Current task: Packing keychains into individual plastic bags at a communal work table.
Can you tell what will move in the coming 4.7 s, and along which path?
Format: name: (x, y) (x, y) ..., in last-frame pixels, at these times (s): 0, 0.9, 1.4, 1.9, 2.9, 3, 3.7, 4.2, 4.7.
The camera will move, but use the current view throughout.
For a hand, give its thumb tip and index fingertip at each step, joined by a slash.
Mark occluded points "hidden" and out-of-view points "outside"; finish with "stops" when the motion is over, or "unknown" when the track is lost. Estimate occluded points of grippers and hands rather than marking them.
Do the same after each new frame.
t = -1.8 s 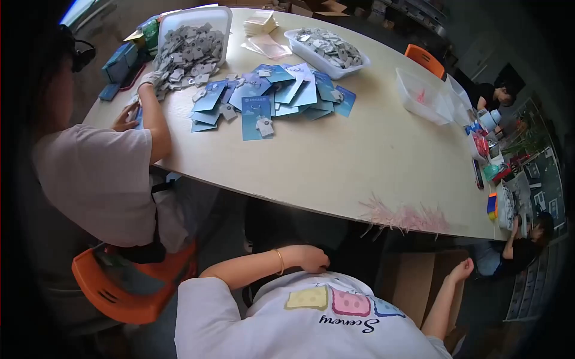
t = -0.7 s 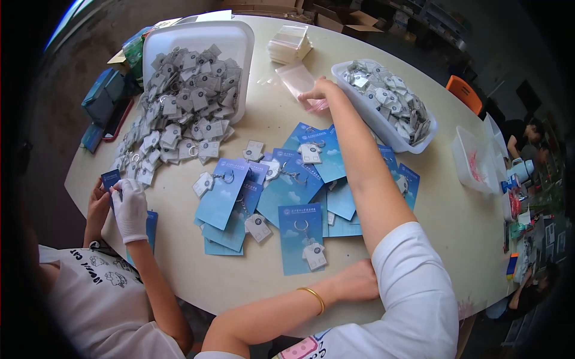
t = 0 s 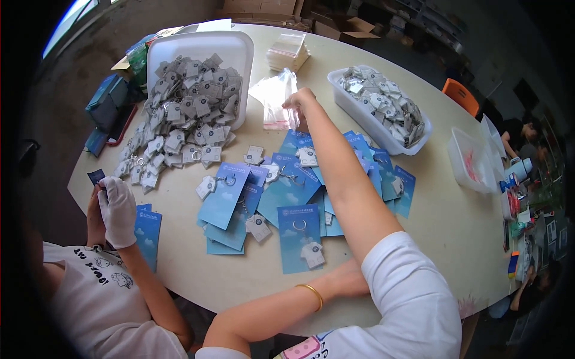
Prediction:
stack of clear plastic bags: (278, 99) (406, 292) (417, 315) (444, 319) (444, 330) (445, 331) (446, 329) (416, 301) (411, 327)
left hand: (386, 284)/(399, 262) (388, 288)/(384, 260) (398, 315)/(391, 281) (416, 316)/(409, 285) (411, 323)/(406, 302) (412, 325)/(408, 303) (406, 319)/(398, 285) (413, 290)/(366, 254) (376, 292)/(399, 277)
right hand: (281, 107)/(290, 104) (402, 277)/(394, 264) (415, 310)/(422, 291) (436, 312)/(441, 310) (444, 312)/(440, 310) (444, 315)/(440, 313) (465, 314)/(431, 284) (402, 295)/(406, 276) (400, 290)/(401, 257)

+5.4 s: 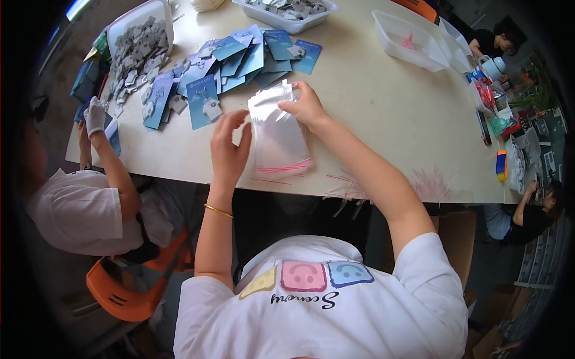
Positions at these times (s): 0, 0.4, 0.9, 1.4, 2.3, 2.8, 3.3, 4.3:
blue card with T-shirt keychain: (305, 57) (305, 57) (306, 45) (410, 84) (305, 167) (300, 188) (445, 217) (372, 177)
left hand: (254, 127)/(249, 112) (281, 157)/(279, 136) (270, 153)/(271, 134) (259, 146)/(248, 121) (274, 167)/(276, 163) (291, 191)/(288, 186) (326, 231)/(330, 226) (276, 151)/(270, 127)
right hand: (278, 104)/(289, 87) (307, 67)/(324, 66) (306, 54)/(307, 56) (332, 78)/(345, 71) (296, 184)/(297, 168) (290, 210)/(290, 194) (434, 226)/(434, 225) (369, 178)/(367, 170)

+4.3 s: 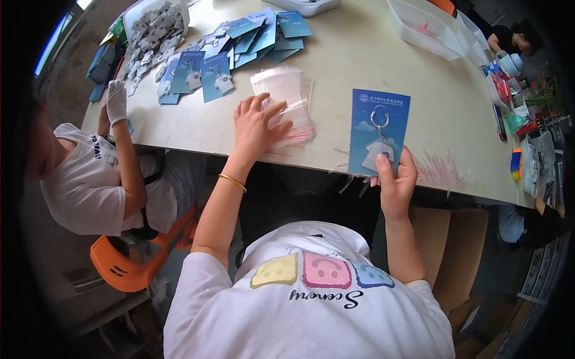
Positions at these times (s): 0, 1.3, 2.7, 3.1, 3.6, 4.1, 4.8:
stack of clear plastic bags: (285, 103) (285, 103) (285, 103) (285, 103) (285, 103) (284, 111) (277, 118)
blue card with T-shirt keychain: (378, 133) (308, 93) (329, 113) (380, 91) (354, 88) (311, 78) (312, 83)
clear plastic bag: hidden (294, 106) (279, 55) (268, 49) hidden hidden hidden
left hand: (289, 126)/(284, 102) (287, 136)/(288, 111) (289, 62)/(303, 63) (288, 61)/(300, 62) (261, 112)/(236, 103) (282, 116)/(261, 100) (259, 107)/(250, 112)
right hand: (381, 155)/(380, 148) (329, 116)/(327, 105) (341, 134)/(338, 128) (382, 115)/(379, 104) (362, 98)/(358, 98) (314, 83)/(313, 83) (317, 87)/(315, 90)

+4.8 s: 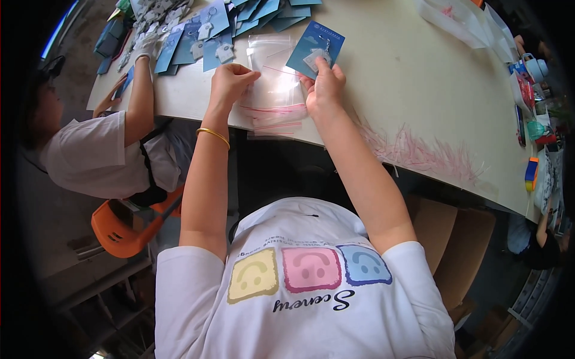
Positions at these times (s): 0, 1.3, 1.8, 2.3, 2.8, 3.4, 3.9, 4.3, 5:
stack of clear plastic bags: (274, 85) (268, 85) (274, 87) (277, 82) (259, 60) (277, 82) (266, 88) (234, 80) (281, 35)
blue card with T-shirt keychain: (316, 51) (300, 44) (307, 47) (312, 51) (361, 40) (302, 42) (296, 49) (333, 37) (377, 45)
left hand: (258, 74)/(250, 79) (264, 88)/(244, 80) (262, 77)/(256, 79) (275, 74)/(270, 72) (253, 43)/(254, 29) (277, 80)/(274, 67) (265, 70)/(258, 55) (245, 61)/(237, 18) (281, 28)/(308, 60)
right hand: (320, 56)/(319, 59) (308, 47)/(308, 48) (311, 51)/(311, 53) (317, 56)/(316, 57) (369, 49)/(365, 49) (307, 47)/(308, 46) (301, 53)/(302, 52) (339, 46)/(336, 45) (386, 67)/(381, 62)

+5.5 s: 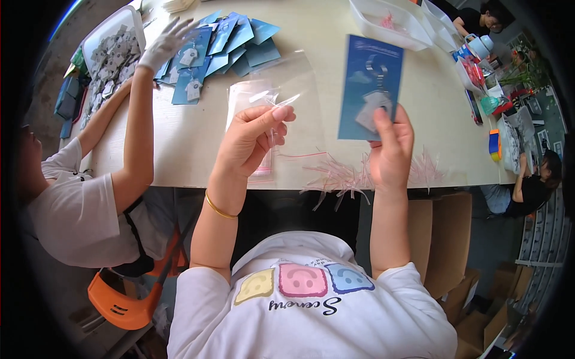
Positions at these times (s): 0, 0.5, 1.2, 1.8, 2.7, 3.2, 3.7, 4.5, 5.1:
blue card with T-shirt keychain: (370, 88) (354, 144) (342, 160) (338, 150) (315, 69) (305, 67) (413, 83) (406, 90) (406, 90)
blue card with T-shirt keychain: (262, 31) (262, 31) (262, 31) (262, 31) (262, 31) (262, 31) (262, 31) (293, 3) (334, 73)
clear plastic bag: (287, 101) (273, 82) (276, 46) (327, 78) (315, 72) (305, 70) (413, 86) (407, 92) (407, 92)
left hand: (278, 111)/(289, 113) (262, 83)/(273, 82) (274, 88)/(291, 87) (306, 115)/(314, 116) (310, 118)/(313, 117) (303, 117)/(308, 120) (253, 118)/(251, 108) (238, 142)/(227, 122) (321, 110)/(325, 102)
right hand: (379, 113)/(370, 104) (359, 168)/(352, 157) (338, 175)/(333, 180) (334, 159)/(330, 177) (323, 142)/(308, 141) (327, 150)/(320, 147) (420, 100)/(418, 98) (312, 32)/(315, 29) (348, 117)/(347, 110)

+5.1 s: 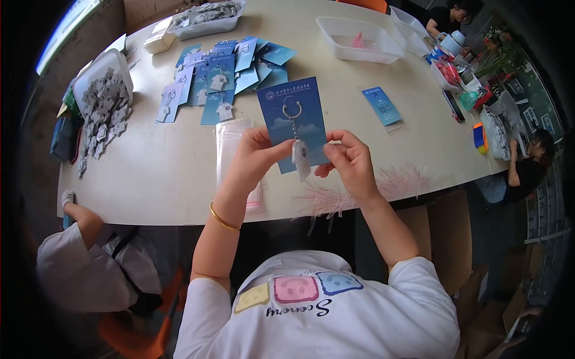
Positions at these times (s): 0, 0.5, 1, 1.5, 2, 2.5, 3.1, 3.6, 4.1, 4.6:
blue card with T-shirt keychain: (295, 125) (306, 152) (305, 150) (296, 195) (299, 186) (320, 209) (300, 190) (288, 193) (248, 153) (266, 124)
clear plastic bag: hidden (242, 168) (226, 172) (220, 128) (217, 112) (215, 108) (211, 104) (258, 106) (255, 145) (267, 123)
left hand: (298, 146)/(301, 137) (237, 163)/(222, 158) (221, 173)/(221, 177) (211, 129)/(219, 127) (214, 132)/(228, 127) (200, 123)/(216, 116) (200, 129)/(217, 120) (238, 148)/(260, 141) (240, 141)/(247, 140) (274, 159)/(278, 158)
right hand: (324, 147)/(322, 141) (314, 184)/(314, 171) (316, 176)/(317, 171) (299, 226)/(302, 215) (306, 198)/(302, 216) (323, 219)/(313, 238) (308, 197)/(305, 220) (297, 198)/(295, 223) (288, 209)/(281, 191) (291, 170)/(283, 173)

